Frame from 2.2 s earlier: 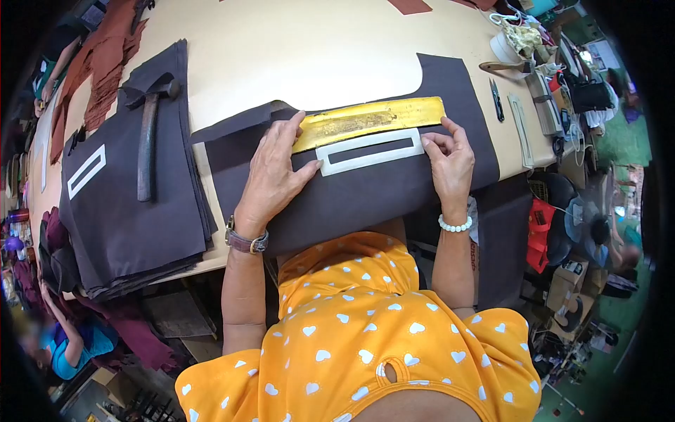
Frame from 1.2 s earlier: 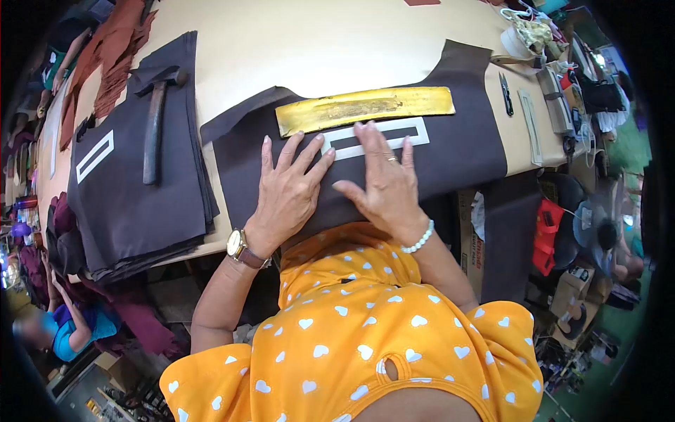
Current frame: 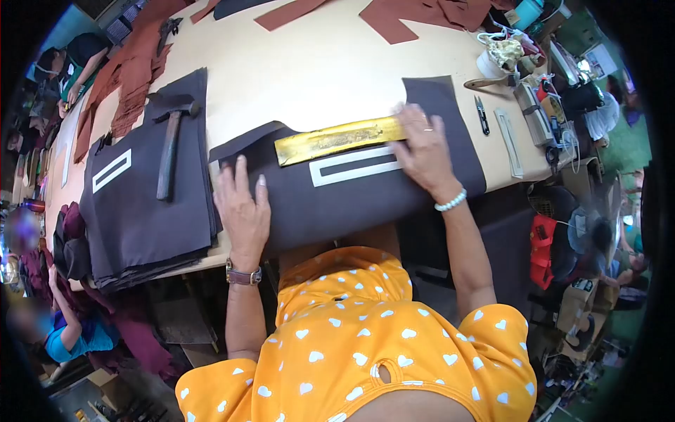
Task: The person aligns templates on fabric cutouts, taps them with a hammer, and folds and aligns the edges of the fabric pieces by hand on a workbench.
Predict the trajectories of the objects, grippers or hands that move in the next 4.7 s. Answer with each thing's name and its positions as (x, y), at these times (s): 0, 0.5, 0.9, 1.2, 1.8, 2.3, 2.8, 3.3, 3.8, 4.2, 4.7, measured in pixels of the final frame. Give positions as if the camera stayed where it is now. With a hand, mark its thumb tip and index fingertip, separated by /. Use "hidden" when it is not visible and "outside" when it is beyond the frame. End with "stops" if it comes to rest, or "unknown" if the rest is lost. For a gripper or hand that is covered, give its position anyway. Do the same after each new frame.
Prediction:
yellow metal ruler: (348, 136) (457, 92) (470, 112) stops
white rectangular frame template: (356, 166) (356, 166) (335, 165) (307, 174) (102, 175) (110, 171) stops
dark fabric cutout with white frame: (348, 195) (345, 189) (320, 182) (296, 192) (124, 208) (135, 198) (143, 197) stops
hammer: (170, 140) (170, 140) (170, 140) (170, 140) hidden hidden hidden hidden (195, 102) (167, 149) (174, 145)
left hand: (261, 182)/(246, 161) (258, 183)/(241, 166) (207, 185)/(187, 158) (192, 197)/(175, 174) (62, 204)/(50, 193) (73, 196)/(61, 182) (133, 148)/(116, 146) (134, 150)/(119, 146) (134, 150)/(120, 146) (134, 151)/(120, 147) (133, 153)/(123, 143)
right hand: (395, 140)/(398, 109) (462, 118)/(477, 120) (439, 132)/(460, 128) (408, 125)/(418, 125) (181, 96)/(180, 96) (177, 123)/(172, 104) (189, 110)/(188, 87) (195, 107)/(194, 88) (214, 74)/(206, 62) (185, 120)/(173, 105) (510, 207)/(512, 207)

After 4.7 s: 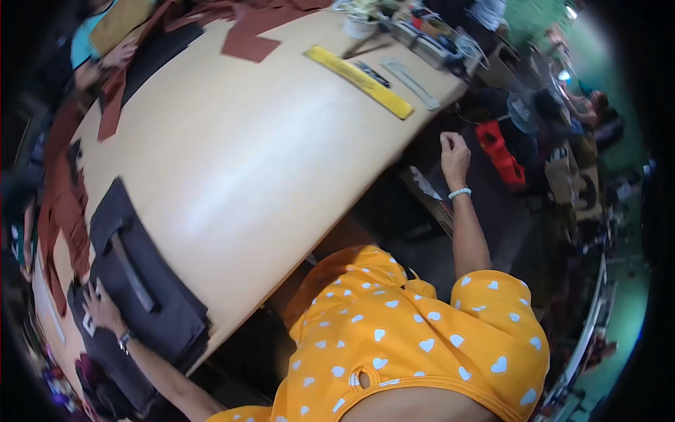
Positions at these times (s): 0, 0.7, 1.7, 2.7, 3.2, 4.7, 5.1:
plain dark fabric cutout: (496, 206) (496, 206) (484, 167) (487, 152) (329, 153) (197, 84) (191, 148)
left hand: (102, 284)/(90, 280) (125, 269)/(102, 260) (172, 239)/(149, 219) (217, 226)/(192, 201) (322, 122)/(307, 101) (102, 256)/(97, 242) (173, 251)/(173, 239)
right hand: (443, 136)/(444, 135) (423, 166)/(427, 162) (467, 145)/(467, 142) (504, 111)/(501, 112) (318, 107)/(310, 105) (392, 22)/(380, 10) (377, 105)/(369, 100)

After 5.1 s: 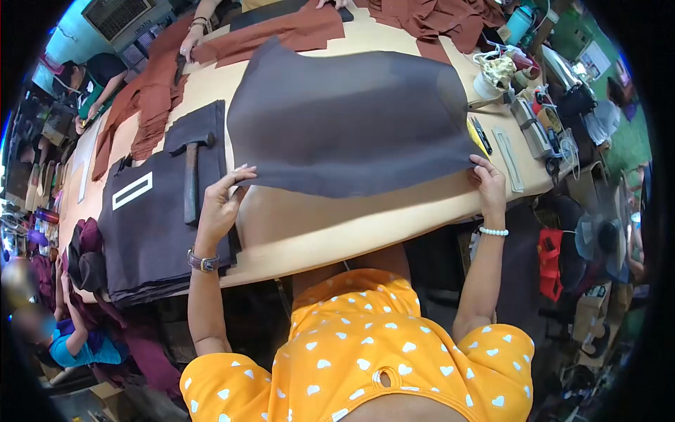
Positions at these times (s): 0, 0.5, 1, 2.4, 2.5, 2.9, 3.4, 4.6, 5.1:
plain dark fabric cutout: (348, 121) (353, 197) (321, 189) (349, 187) (349, 186) (349, 189) stops
left hand: (246, 188)/(253, 178) (335, 192)/(327, 171) (279, 166)/(270, 150) (292, 121)/(287, 109) (291, 117)/(285, 106) (288, 117)/(286, 105) (286, 112)/(285, 107) stops
right hand: (475, 166)/(470, 158) (468, 149)/(473, 138) (327, 256)/(311, 241) (376, 119)/(387, 103) stops

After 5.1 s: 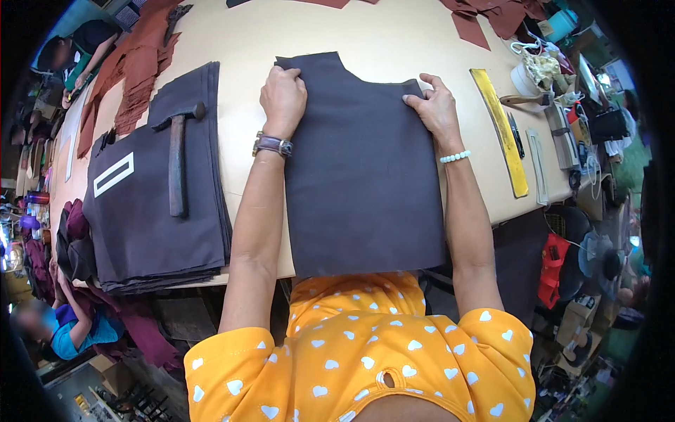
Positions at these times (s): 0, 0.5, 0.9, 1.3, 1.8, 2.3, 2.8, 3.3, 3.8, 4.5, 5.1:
plain dark fabric cutout: (363, 174) (360, 173) (360, 173) (360, 173) (360, 173) (365, 174) (367, 171) (348, 203) stops
black thread snips: (516, 136) (516, 136) (516, 136) (516, 136) (516, 136) (516, 136) (512, 122) (440, 146) (429, 149) (426, 148) (494, 146)
left hand: (298, 78)/(297, 71) (318, 90)/(297, 73) (319, 87)/(297, 71) (337, 78)/(341, 52) (407, 110)/(415, 95) (413, 101)/(407, 84) (413, 102)/(399, 86) (413, 136)/(412, 139) stops
right hand: (406, 97)/(421, 79) (312, 119)/(324, 87) (371, 112)/(389, 84) (405, 108)/(424, 82) (416, 112)/(428, 79) (447, 203)/(466, 145) (514, 127)/(517, 124) (441, 136)/(429, 125) (431, 147)/(429, 127) (431, 148)/(431, 124) (520, 121)/(536, 121)

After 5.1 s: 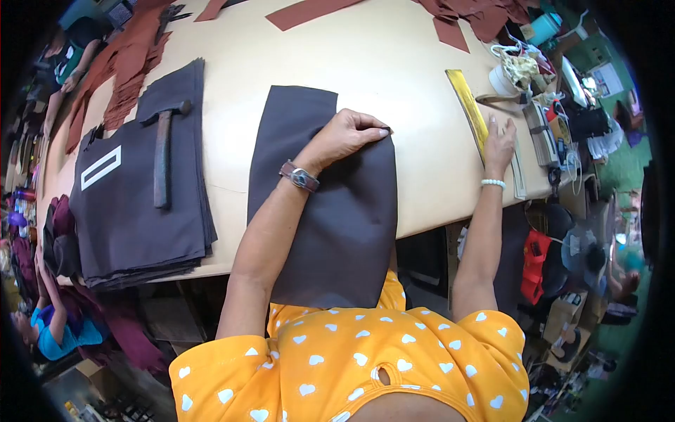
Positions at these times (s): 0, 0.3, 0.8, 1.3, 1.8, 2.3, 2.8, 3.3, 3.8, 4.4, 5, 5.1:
plain dark fabric cutout: (327, 203) (328, 207) (325, 192) (323, 188) (323, 188) (322, 188) (335, 166) (323, 176) (348, 206) (353, 193) stops
black thread snips: (473, 139) (497, 139) stops
left hand: (383, 133)/(388, 135) (387, 116)/(390, 108) (262, 186)/(254, 185) (248, 176)/(240, 162) (249, 174)/(237, 156) (265, 173)/(253, 152) (286, 180)/(262, 154) (280, 177)/(257, 150) (224, 201)/(213, 169) (240, 178)/(242, 152) (230, 177)/(226, 150) (226, 165)/(216, 138)
right hand: (496, 119)/(513, 119) (379, 149)/(406, 116) (384, 149)/(406, 121) (384, 151)/(405, 122) (385, 150)/(404, 121) (376, 147)/(399, 114) (289, 182)/(304, 143) (340, 153)/(343, 132) (466, 158)/(472, 140) (469, 153)/(465, 134) (476, 148)/(473, 115) (481, 140)/(483, 103)

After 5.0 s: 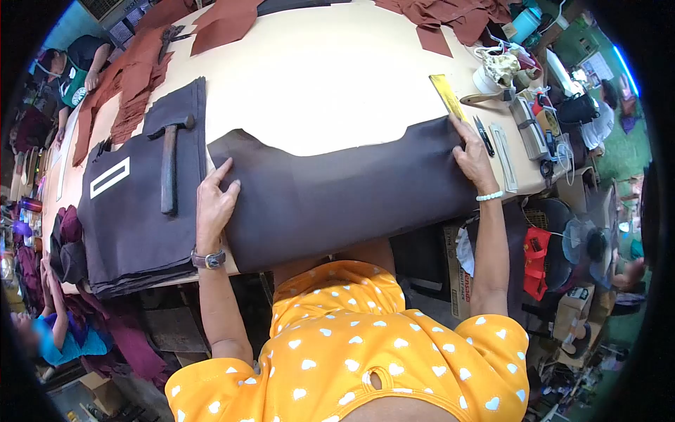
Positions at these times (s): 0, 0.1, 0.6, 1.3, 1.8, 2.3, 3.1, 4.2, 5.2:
yellow metal ruler: (447, 98) (447, 98) (447, 98) (447, 98) (465, 121) (479, 113) (338, 190) (317, 196) (317, 196)
black thread snips: (484, 136) (484, 136) (484, 136) (484, 136) (484, 136) (484, 136) (484, 136) (484, 136) (380, 153)
left hand: (232, 183)/(228, 159) (228, 172)/(219, 148) (228, 156)/(219, 132) (310, 208)/(292, 172) (310, 208)/(292, 171) (281, 164)/(263, 142) (259, 148)/(256, 132) stops
right hand: (461, 146)/(455, 114) (464, 137)/(463, 101) (447, 123)/(447, 105) (406, 151)/(422, 129) (480, 162)/(498, 169) (533, 140)/(540, 133) (408, 173)/(409, 161) (384, 129)/(399, 112) (391, 162)/(383, 150)

